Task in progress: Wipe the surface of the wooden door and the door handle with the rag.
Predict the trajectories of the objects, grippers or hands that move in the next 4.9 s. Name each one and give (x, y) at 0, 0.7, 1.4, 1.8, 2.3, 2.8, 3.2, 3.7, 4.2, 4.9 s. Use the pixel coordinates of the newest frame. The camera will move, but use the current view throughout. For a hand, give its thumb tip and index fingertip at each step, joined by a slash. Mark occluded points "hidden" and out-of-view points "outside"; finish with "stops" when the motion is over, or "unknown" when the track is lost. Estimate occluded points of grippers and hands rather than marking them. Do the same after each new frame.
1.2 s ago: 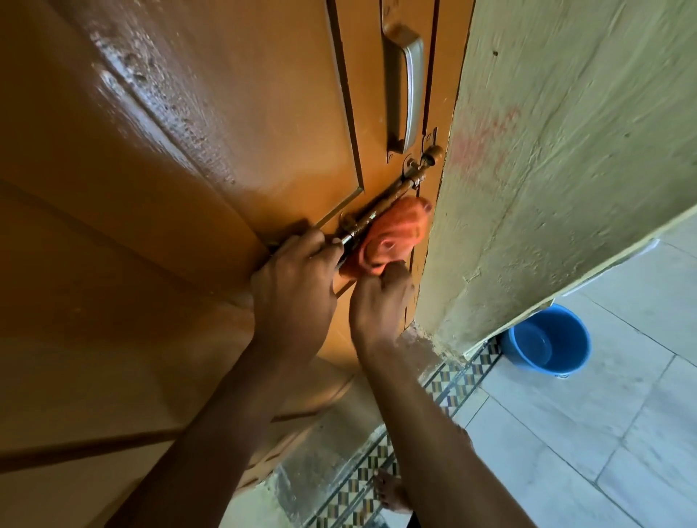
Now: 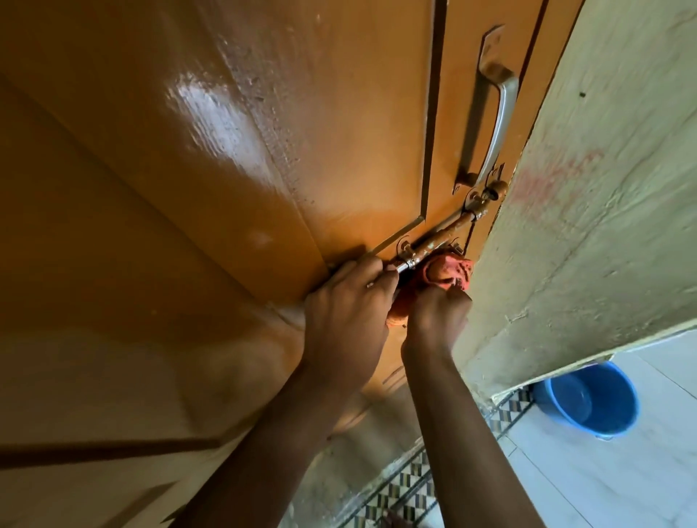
orange patterned rag: (438, 278) (441, 279) (440, 280) (445, 266) (449, 267) (450, 269) (443, 278) (440, 282) (448, 261) (485, 230)
right hand: (432, 290)/(422, 281) (436, 280)/(429, 263) (439, 285)/(433, 270) (427, 285)/(424, 285) (429, 291)/(424, 285) (441, 288)/(428, 279) (432, 289)/(419, 277) (439, 287)/(433, 276) (438, 274)/(438, 263) (458, 255)/(452, 235)

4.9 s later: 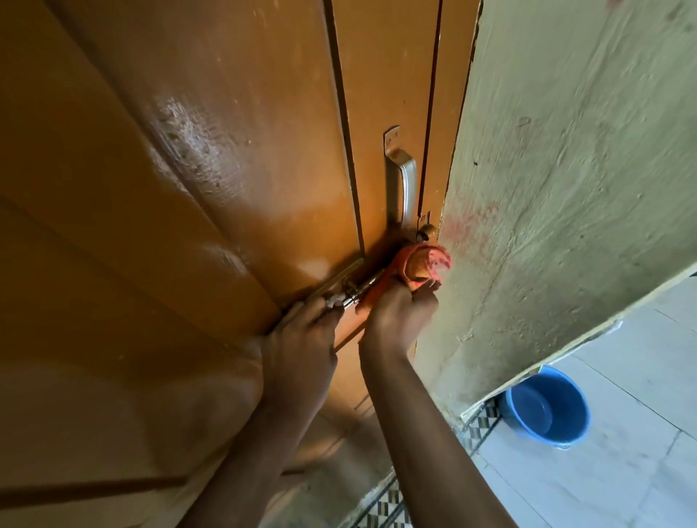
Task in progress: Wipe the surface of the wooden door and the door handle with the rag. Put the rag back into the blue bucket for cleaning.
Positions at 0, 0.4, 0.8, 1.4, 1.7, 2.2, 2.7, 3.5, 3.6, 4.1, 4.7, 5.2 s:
orange patterned rag: (414, 268) (392, 268) (386, 274) (398, 257) (393, 283) (433, 344) (428, 364) (443, 360) (447, 367) (509, 416) outside outside
left hand: (322, 333)/(334, 311) (321, 329)/(338, 310) (324, 329)/(340, 312) (325, 338)/(339, 307) (325, 338)/(333, 306) (358, 357)/(362, 351) (416, 346)/(414, 345) (430, 374)/(404, 352) (433, 381)/(401, 356) (471, 426)/(452, 400) (660, 476)/(687, 468) outside
right hand: (394, 290)/(388, 273) (394, 307)/(387, 267) (386, 312)/(380, 286) (408, 281)/(396, 260) (419, 308)/(401, 305) (440, 321)/(434, 334) (469, 401)/(420, 366) (470, 336)/(444, 321) (475, 350)/(445, 325) (540, 394)/(511, 382) outside outside

